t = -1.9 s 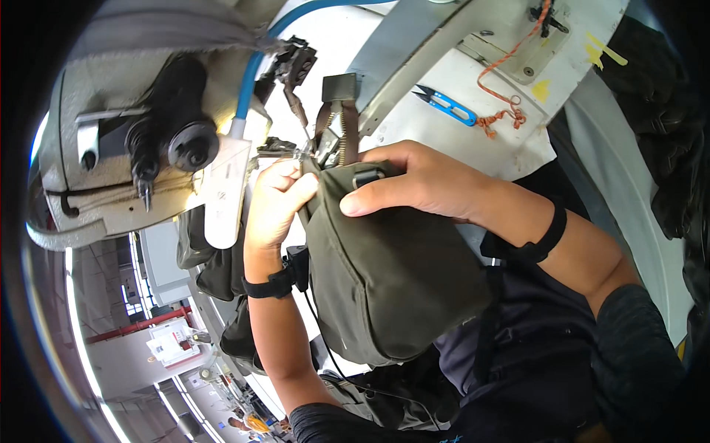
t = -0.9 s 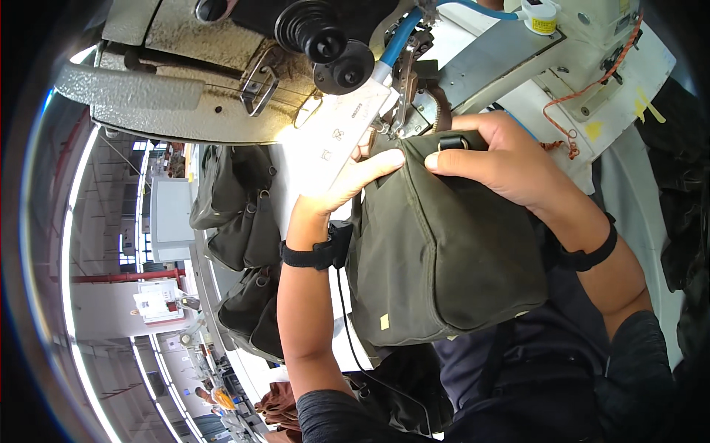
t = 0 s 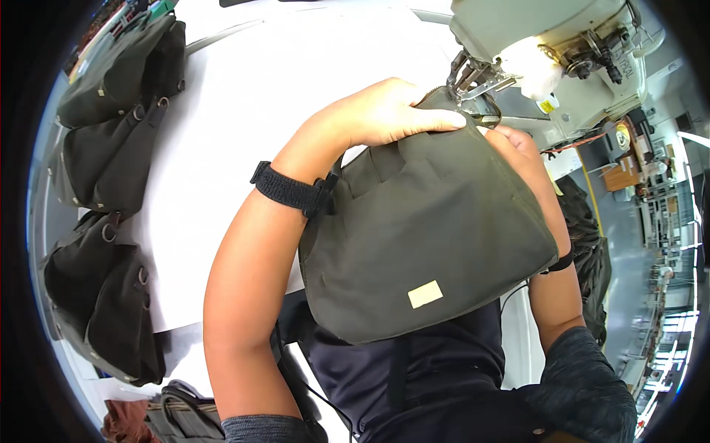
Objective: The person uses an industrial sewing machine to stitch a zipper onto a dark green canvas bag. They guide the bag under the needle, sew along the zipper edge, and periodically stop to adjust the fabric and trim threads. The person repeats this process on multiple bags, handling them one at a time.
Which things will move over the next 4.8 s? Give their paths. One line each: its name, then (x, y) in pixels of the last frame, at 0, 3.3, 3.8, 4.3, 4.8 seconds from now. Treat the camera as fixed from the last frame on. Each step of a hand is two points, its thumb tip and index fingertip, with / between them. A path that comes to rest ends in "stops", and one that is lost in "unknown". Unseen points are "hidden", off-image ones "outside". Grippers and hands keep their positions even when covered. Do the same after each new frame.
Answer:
dark green canvas bag: (427, 227) (420, 217) (423, 222) (414, 214) (423, 218)
left hand: (469, 124)/(412, 129) (426, 112)/(383, 119) (424, 117)/(387, 118) (439, 112)/(395, 117) (409, 103)/(396, 92)

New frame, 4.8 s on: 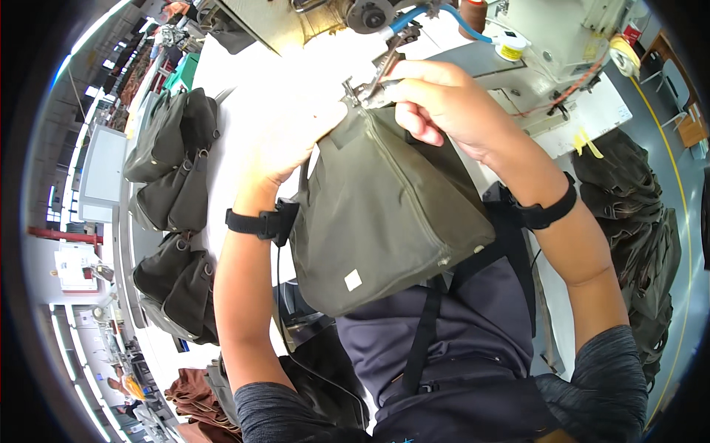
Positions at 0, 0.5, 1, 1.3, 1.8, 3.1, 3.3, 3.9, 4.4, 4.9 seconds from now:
dark green canvas bag: (386, 210) (388, 209) (366, 225) (356, 223) (338, 241) (327, 276) (326, 282) (320, 283) (319, 277) (324, 291)
left hand: (341, 113)/(335, 105) (338, 120)/(334, 111) (331, 128)/(336, 106) (328, 117)/(338, 107) (309, 135)/(313, 143) (321, 202)/(324, 207) (320, 202)/(326, 208) (313, 219)/(324, 201) (341, 214)/(335, 202) (345, 241)/(337, 228)
right hand: (394, 84)/(379, 92) (433, 119)/(433, 111) (399, 143)/(397, 131) (388, 138)/(384, 133) (342, 149)/(339, 157) (362, 168)/(359, 174) (355, 149)/(344, 154) (353, 166)/(340, 175) (369, 206)/(374, 197) (383, 191)/(383, 190)

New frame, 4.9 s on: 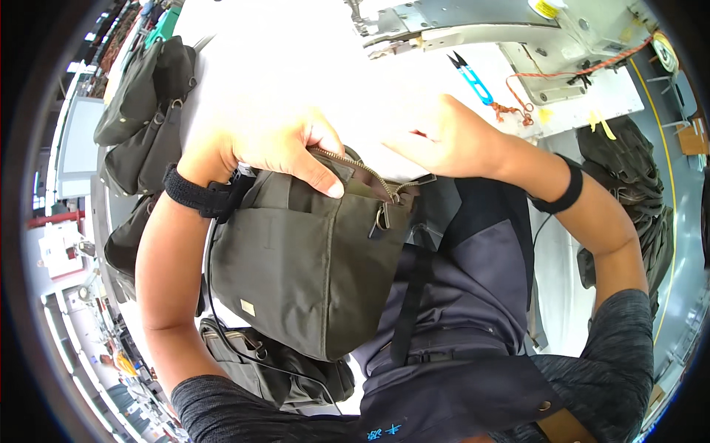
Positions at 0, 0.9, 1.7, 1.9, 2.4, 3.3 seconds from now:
dark green canvas bag: (311, 257) (320, 255) (340, 282) (325, 272) (313, 285) (266, 151)
left hand: (337, 196)/(327, 180) (350, 183)/(321, 175) (359, 238)/(324, 214) (314, 224)/(294, 209) (318, 222)/(292, 200) (272, 35)/(280, 18)
right hand: (386, 137)/(384, 136) (383, 165)/(368, 147) (418, 217)/(432, 204) (429, 186)/(447, 175) (465, 130)/(462, 90) (341, 85)/(332, 105)

